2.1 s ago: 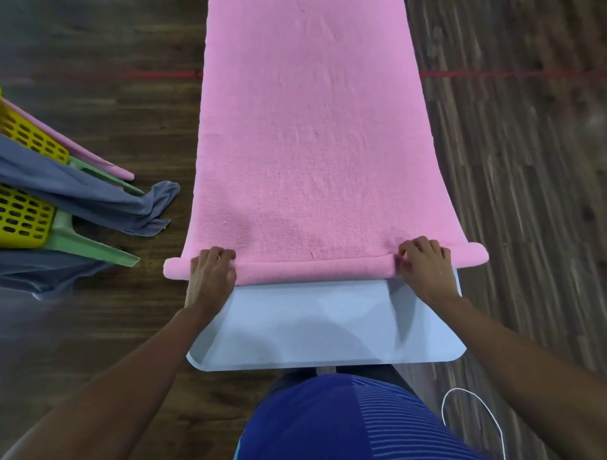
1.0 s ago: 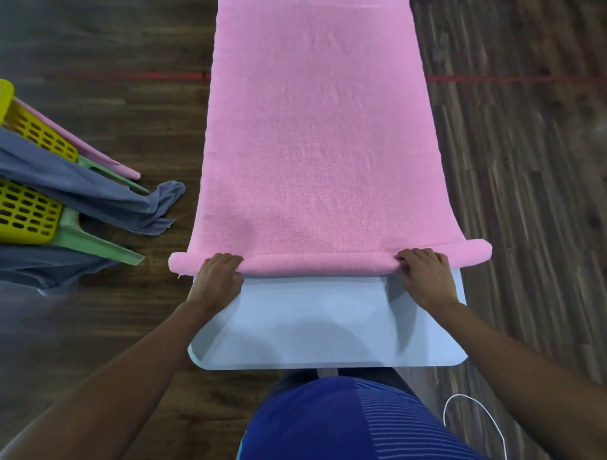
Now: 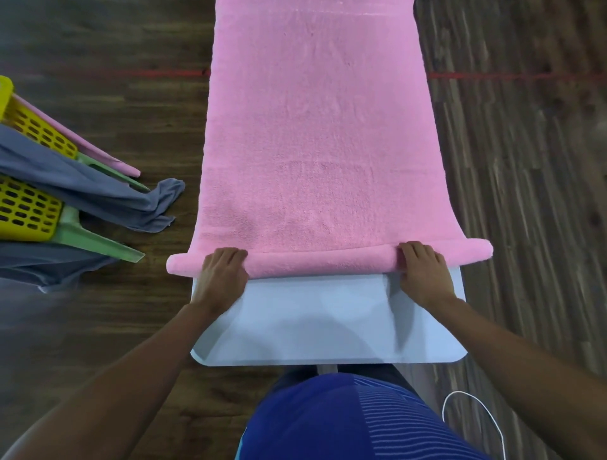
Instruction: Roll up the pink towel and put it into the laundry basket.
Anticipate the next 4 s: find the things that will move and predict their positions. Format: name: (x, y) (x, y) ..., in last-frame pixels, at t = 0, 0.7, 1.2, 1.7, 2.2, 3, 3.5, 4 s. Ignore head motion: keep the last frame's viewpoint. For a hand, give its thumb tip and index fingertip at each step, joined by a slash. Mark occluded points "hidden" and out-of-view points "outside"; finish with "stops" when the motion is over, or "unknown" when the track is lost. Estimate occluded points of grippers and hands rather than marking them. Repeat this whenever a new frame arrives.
pink towel: (322, 159) (322, 161) (322, 163) (322, 170) (322, 173) (323, 174) (324, 178) (324, 190)
left hand: (238, 271)/(241, 257) (235, 275)/(239, 259) (232, 263)/(235, 253) (241, 267)/(236, 269) (239, 282)/(242, 259) (238, 280)/(242, 257) (238, 253)/(240, 247) (247, 258)/(242, 258)
right hand: (410, 279)/(403, 255) (405, 281)/(402, 261) (408, 258)/(409, 248) (403, 264)/(401, 264) (400, 286)/(399, 259) (404, 276)/(397, 255) (400, 254)/(396, 243) (397, 256)/(392, 256)

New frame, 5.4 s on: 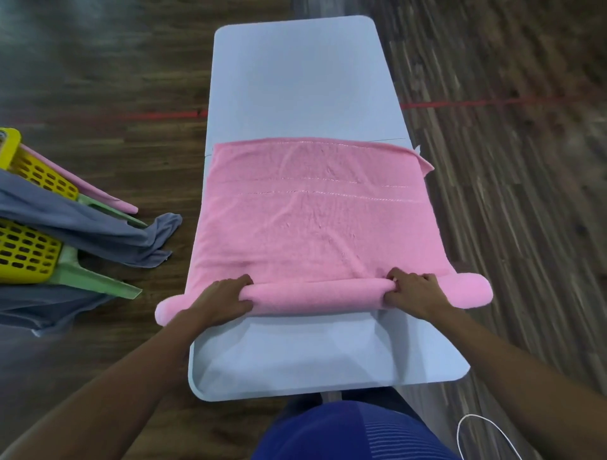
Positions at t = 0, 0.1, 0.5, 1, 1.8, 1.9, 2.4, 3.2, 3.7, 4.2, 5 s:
pink towel: (321, 239) (320, 235) (319, 233) (320, 248) (318, 249) (319, 250) (318, 260) (318, 254) (315, 246) (319, 207) (320, 258)
left hand: (249, 303)/(249, 290) (245, 289)/(243, 274) (241, 298)/(242, 279) (251, 290)/(242, 275) (254, 291)/(249, 266) (247, 296)/(247, 268) (250, 273)/(244, 263) (246, 283)/(245, 255) (233, 273)/(224, 243) (297, 262)/(272, 266) (276, 300)/(272, 285)
right hand: (389, 294)/(390, 283) (394, 281)/(398, 269) (395, 294)/(387, 272) (376, 282)/(387, 271) (372, 282)/(381, 260) (387, 293)/(384, 264) (379, 262)/(384, 253) (394, 271)/(387, 246) (390, 261)/(398, 226) (350, 251)/(368, 240) (298, 277)/(352, 236)

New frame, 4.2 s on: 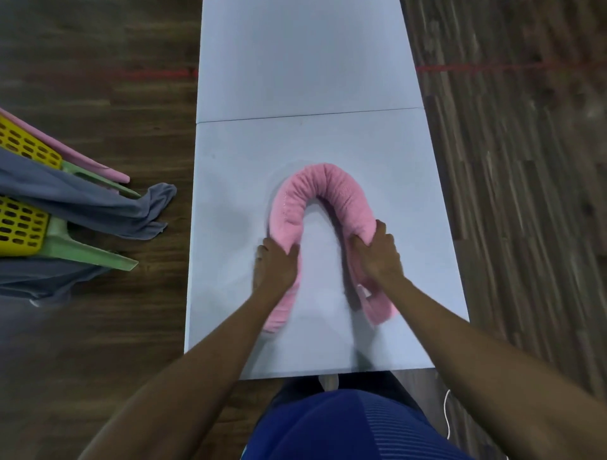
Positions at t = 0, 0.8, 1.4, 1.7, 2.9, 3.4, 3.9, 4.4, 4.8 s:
pink towel: (322, 185) (321, 242) (308, 238) (204, 279) outside outside outside outside outside
left hand: (297, 245)/(270, 247) (274, 284)/(270, 268) (238, 289)/(222, 267) (158, 348)/(136, 333) outside outside outside outside outside
right hand: (354, 235)/(374, 223) (297, 260)/(357, 218) (303, 254)/(329, 210) (203, 292)/(217, 239) outside outside outside outside outside

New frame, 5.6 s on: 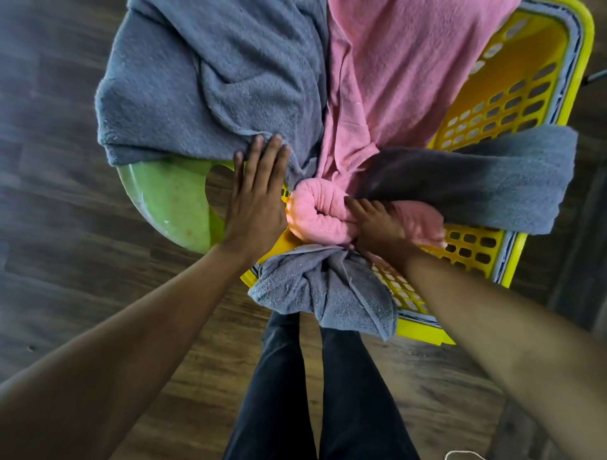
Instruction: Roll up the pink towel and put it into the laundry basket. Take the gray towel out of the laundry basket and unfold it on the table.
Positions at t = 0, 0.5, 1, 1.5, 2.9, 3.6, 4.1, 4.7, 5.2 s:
gray towel: (322, 289) (322, 289) (322, 289) (304, 268) (352, 276) (359, 284) (352, 306) (319, 306) (333, 312)
left hand: (272, 194)/(281, 144) (287, 228)/(291, 196) (364, 323)/(365, 330) (401, 349)/(406, 362) (394, 386)/(386, 366) (437, 421)/(424, 398) outside unknown
right hand: (356, 240)/(347, 200) (353, 250)/(357, 237) (382, 301)/(368, 296) (401, 325)/(364, 310) (410, 362)/(413, 355) (517, 452)/(450, 414) outside outside/(473, 412) unknown

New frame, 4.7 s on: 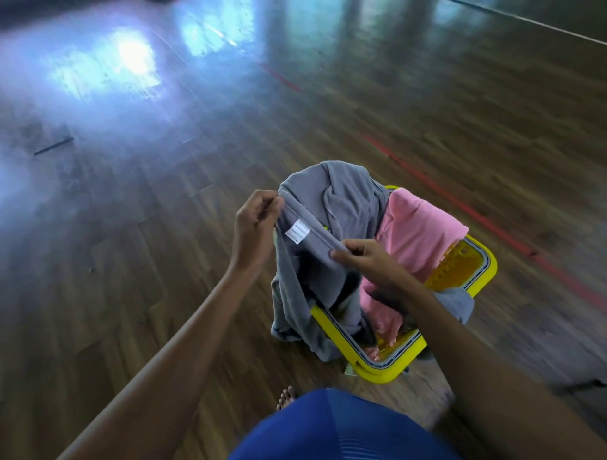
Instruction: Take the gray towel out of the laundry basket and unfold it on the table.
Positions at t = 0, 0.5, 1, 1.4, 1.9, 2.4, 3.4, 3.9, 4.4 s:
gray towel: (311, 275) (315, 275) (306, 261) (314, 274) (295, 251) (305, 265) (297, 292) outside outside
left hand: (280, 202)/(285, 203) (311, 219)/(315, 225) (260, 205)/(260, 218) (312, 225)/(312, 232) (254, 191)/(242, 210) (294, 210)/(290, 200) (279, 242)/(271, 261) (419, 398)/(426, 420) outside
right hand: (328, 253)/(345, 266) (316, 216)/(329, 228) (343, 216)/(348, 229) (313, 206)/(321, 224) (357, 230)/(353, 229) (315, 205)/(313, 219) (332, 244)/(327, 250) (476, 406)/(457, 415) unknown

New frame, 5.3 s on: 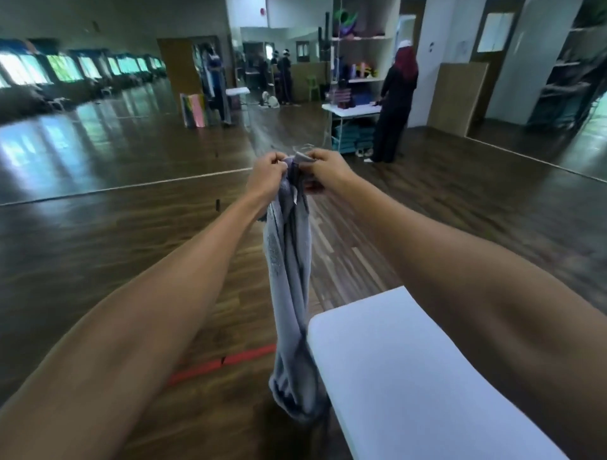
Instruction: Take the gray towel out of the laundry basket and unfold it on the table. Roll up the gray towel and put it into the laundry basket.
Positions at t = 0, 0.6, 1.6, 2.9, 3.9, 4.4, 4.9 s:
gray towel: (289, 289) (318, 249) (423, 330) (446, 378) outside outside hidden
left hand: (284, 169)/(292, 167) (257, 212)/(263, 207) (350, 381)/(351, 372) outside/(403, 430) unknown
right hand: (303, 169)/(300, 167) (419, 210)/(411, 211) (554, 387)/(550, 383) (521, 421)/(529, 396) outside unknown

